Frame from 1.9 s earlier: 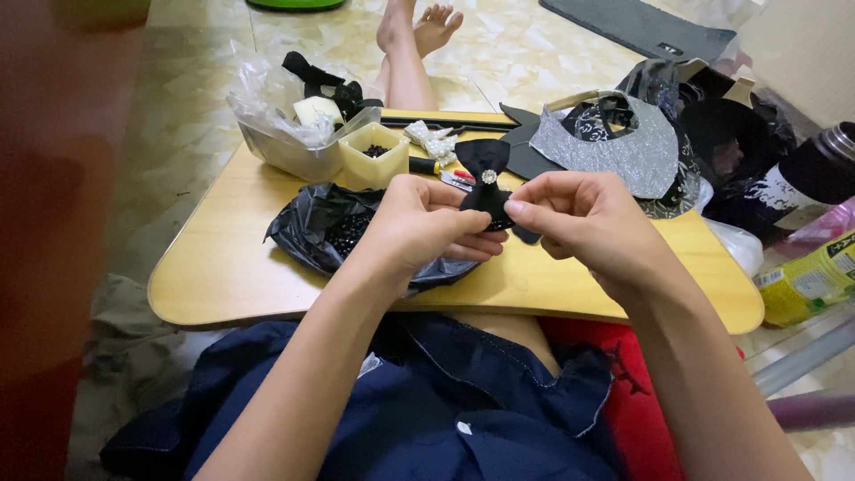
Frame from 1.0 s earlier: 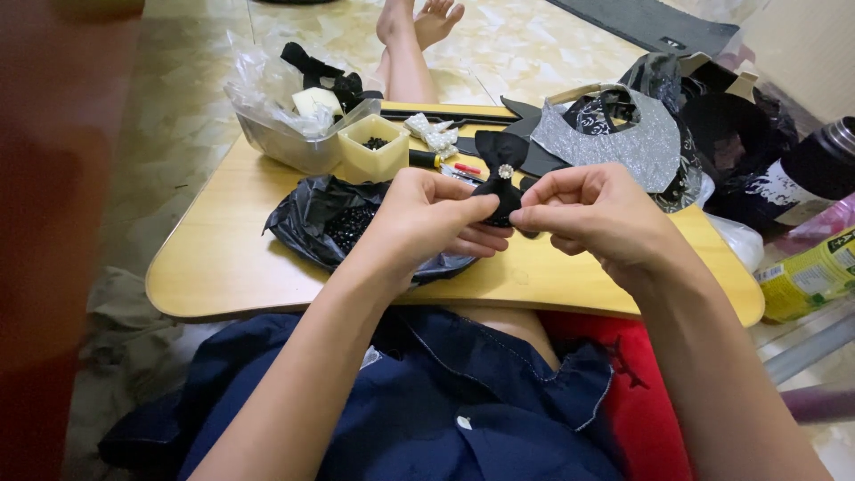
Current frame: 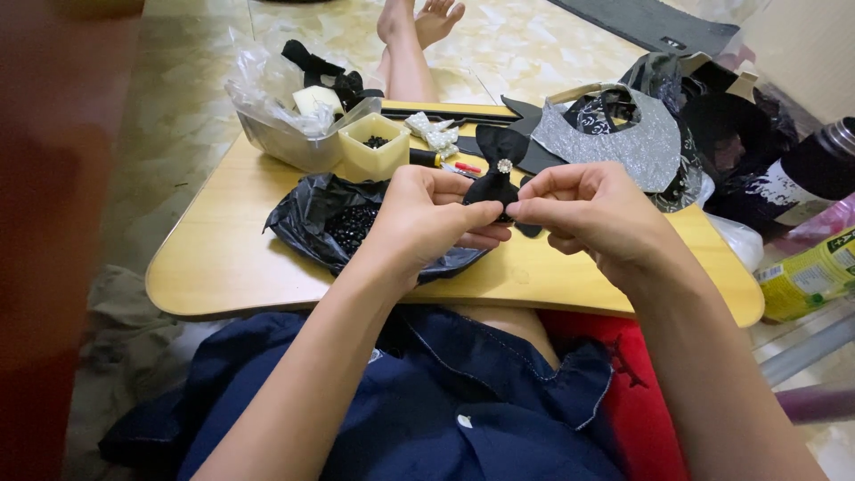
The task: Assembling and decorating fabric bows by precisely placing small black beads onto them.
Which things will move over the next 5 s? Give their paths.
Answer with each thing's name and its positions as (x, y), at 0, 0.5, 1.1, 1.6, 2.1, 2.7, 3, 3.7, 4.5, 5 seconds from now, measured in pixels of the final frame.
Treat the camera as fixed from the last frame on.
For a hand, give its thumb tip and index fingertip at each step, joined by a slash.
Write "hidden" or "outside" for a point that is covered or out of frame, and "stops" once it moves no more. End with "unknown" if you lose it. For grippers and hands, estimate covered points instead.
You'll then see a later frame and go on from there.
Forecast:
black fabric bow with rhinestone: (502, 170) (492, 167) (460, 159) (438, 122) (444, 120) (447, 120) (448, 120) (454, 119) (462, 127) (469, 130)
left hand: (496, 213)/(496, 212) (492, 217)/(486, 199) (455, 201)/(453, 187) (451, 162)/(445, 153) (462, 158)/(452, 144) (464, 159)/(454, 141) (468, 160)/(455, 141) (468, 158)/(456, 137) (479, 161)/(466, 145) (489, 166)/(476, 155)
right hand: (519, 210)/(524, 211) (526, 208)/(525, 217) (563, 171)/(562, 166) (505, 164)/(497, 179) (474, 176)/(478, 196) (480, 180)/(482, 196) (478, 185)/(483, 199) (478, 180)/(484, 198) (481, 174)/(479, 182) (486, 154)/(489, 186)

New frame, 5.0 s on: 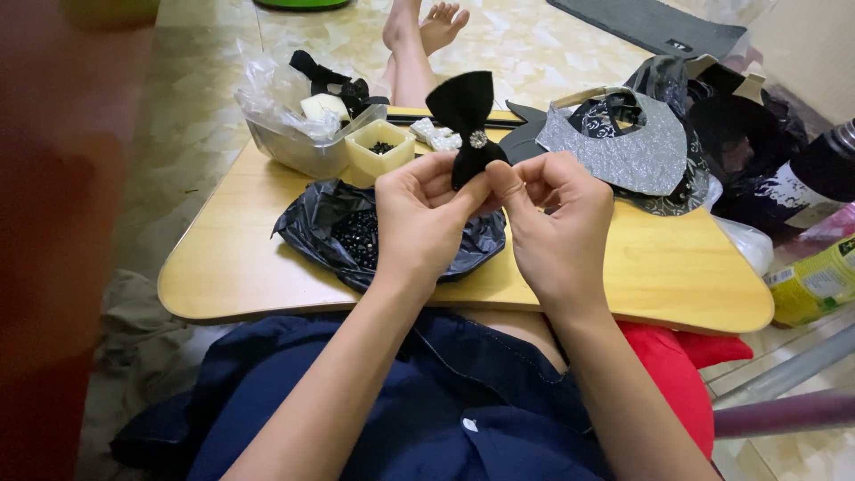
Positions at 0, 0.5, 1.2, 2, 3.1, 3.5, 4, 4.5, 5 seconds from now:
black fabric bow with rhinestone: (474, 136) (469, 147) (485, 173) (465, 164) (460, 162) (476, 180) (481, 195) (476, 188) (479, 187)
sewing needle with thread: hidden hidden hidden hidden hidden hidden hidden (542, 183) (520, 199)
left hand: (495, 171)/(482, 160) (499, 185)/(491, 180) (503, 185)/(502, 201) (507, 179)/(493, 187) (482, 170)/(479, 171) (469, 164)/(478, 147) (506, 212)/(494, 198) (485, 184)/(487, 207) (483, 190)/(482, 212)
right hand: (492, 159)/(495, 191) (515, 161)/(514, 184) (592, 138)/(575, 149) (523, 194)/(533, 186) (619, 162)/(609, 161) (617, 155)/(608, 151) (629, 143)/(620, 144) (548, 180)/(552, 175) (535, 212)/(532, 201)

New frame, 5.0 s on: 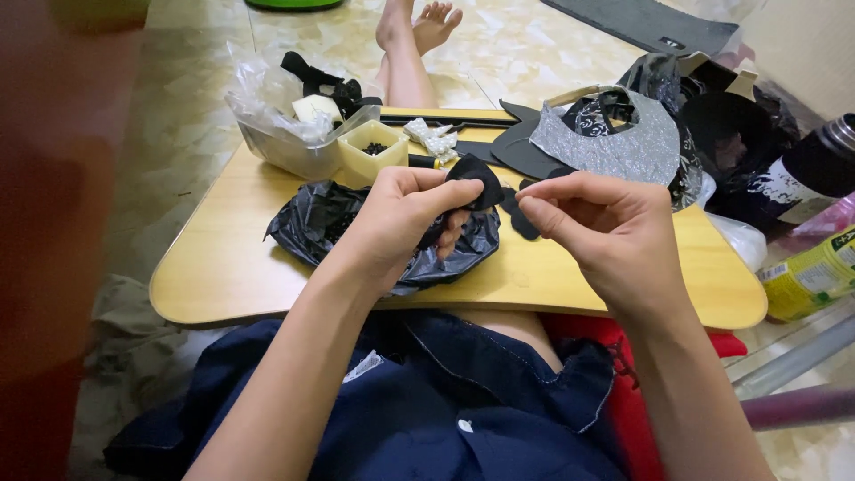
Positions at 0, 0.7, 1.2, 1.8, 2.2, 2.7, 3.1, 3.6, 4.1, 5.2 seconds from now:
black fabric bow with rhinestone: (470, 184) (469, 187) (483, 199) (482, 217) (474, 181) (472, 163) (475, 161) (483, 174) (472, 180) (486, 206)
sewing needle with thread: (512, 195) (505, 196) (496, 198) (496, 195) (495, 193) (495, 191) (496, 192) (543, 176) (588, 161) hidden
left hand: (474, 187)/(473, 209) (474, 191)/(472, 215) (486, 208)/(476, 236) (489, 231)/(463, 257) (479, 193)/(471, 222) (478, 177)/(462, 214) (481, 178)/(476, 202) (488, 192)/(481, 203) (478, 191)/(465, 224) (499, 233)/(478, 248)
right hand: (527, 209)/(524, 197) (523, 215)/(517, 204) (515, 222)/(515, 196) (493, 218)/(494, 216) (535, 154)/(534, 154) (514, 189)/(507, 192) (515, 190)/(506, 192) (523, 182)/(515, 169) (609, 148)/(598, 148) (591, 132)/(578, 134)

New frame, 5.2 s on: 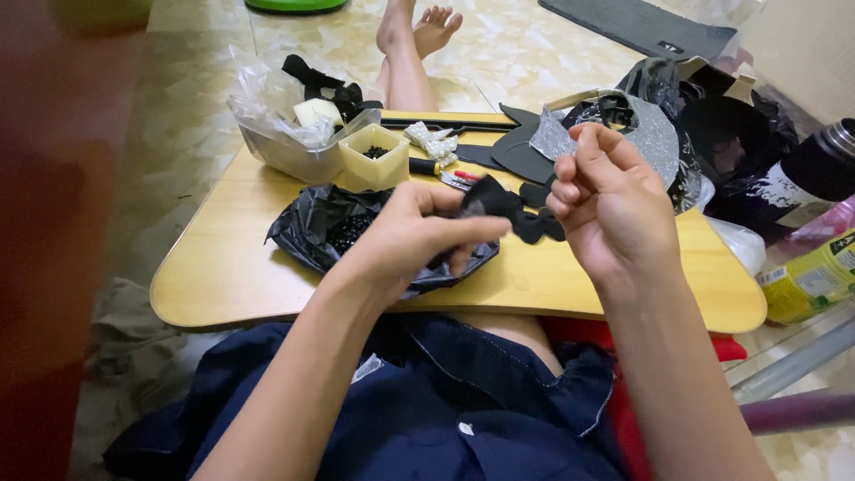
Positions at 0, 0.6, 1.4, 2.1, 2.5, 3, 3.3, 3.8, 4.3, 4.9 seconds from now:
black fabric bow with rhinestone: (486, 203) (465, 183) (469, 187) (473, 201) (472, 209) (476, 195) (466, 177) (469, 169) (478, 171) (480, 172)
sewing needle with thread: hidden (498, 196) (496, 196) hidden hidden hidden hidden (496, 197) (504, 213) (511, 227)
left hand: (499, 230)/(479, 246) (475, 201)/(473, 216) (479, 206)/(471, 226) (490, 229)/(482, 238) (488, 240)/(482, 246) (481, 224)/(481, 230) (476, 201)/(470, 215) (483, 195)/(482, 200) (488, 198)/(489, 196) (491, 199)/(486, 203)
right hand: (592, 130)/(579, 132) (509, 211)/(504, 200) (505, 210)/(503, 203) (488, 217)/(480, 198) (493, 213)/(494, 206) (526, 174)/(530, 169) (543, 172)/(540, 165) (513, 191)/(507, 190) (511, 196)/(508, 194) (513, 198)/(514, 196)

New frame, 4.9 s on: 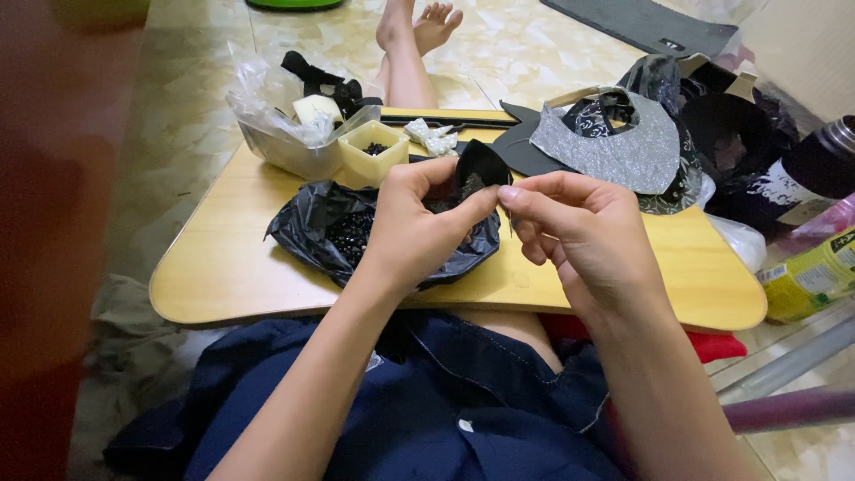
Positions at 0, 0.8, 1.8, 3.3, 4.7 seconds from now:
black fabric bow with rhinestone: (480, 170) (482, 171) (483, 182) (485, 221) (425, 214)
left hand: (491, 197)/(486, 201) (490, 200)/(486, 206) (492, 207)/(489, 201) (488, 250)/(478, 257) (455, 208)/(465, 218)
right hand: (513, 196)/(513, 194) (514, 197)/(516, 197) (520, 194)/(516, 197) (606, 151)/(596, 153) (477, 148)/(472, 151)

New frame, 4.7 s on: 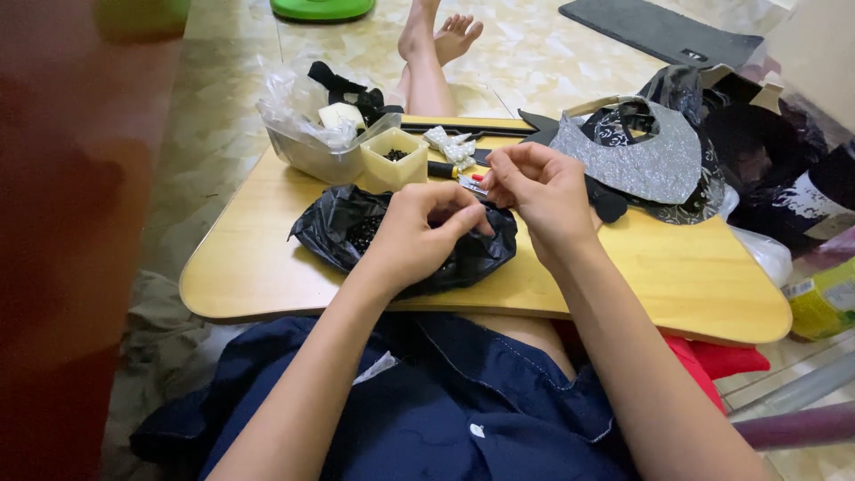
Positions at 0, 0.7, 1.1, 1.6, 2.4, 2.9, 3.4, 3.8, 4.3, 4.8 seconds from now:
black fabric bow with rhinestone: (444, 218) (422, 256) (419, 258) (421, 260) (424, 263) hidden hidden hidden hidden hidden
thread snips with black handle: (474, 186) (469, 186) (506, 182) (475, 239) (467, 242) (513, 238) (506, 214) (501, 206) (493, 195) (493, 195)
left hand: (473, 212)/(483, 222) (436, 172)/(443, 181) (438, 170)/(443, 182) (451, 170)/(455, 179) (452, 175)/(458, 182) (437, 168)/(446, 177) (432, 163)/(438, 170) (468, 201)/(466, 207) (462, 206)/(457, 214) (458, 216)/(455, 223)
right hand: (495, 153)/(491, 157) (482, 197)/(484, 195) (527, 177)/(515, 170) (477, 220)/(484, 267) (470, 225)/(481, 271) (498, 208)/(495, 242) (521, 209)/(522, 190) (482, 187)/(462, 219) (489, 210)/(487, 205) (498, 201)/(498, 201)

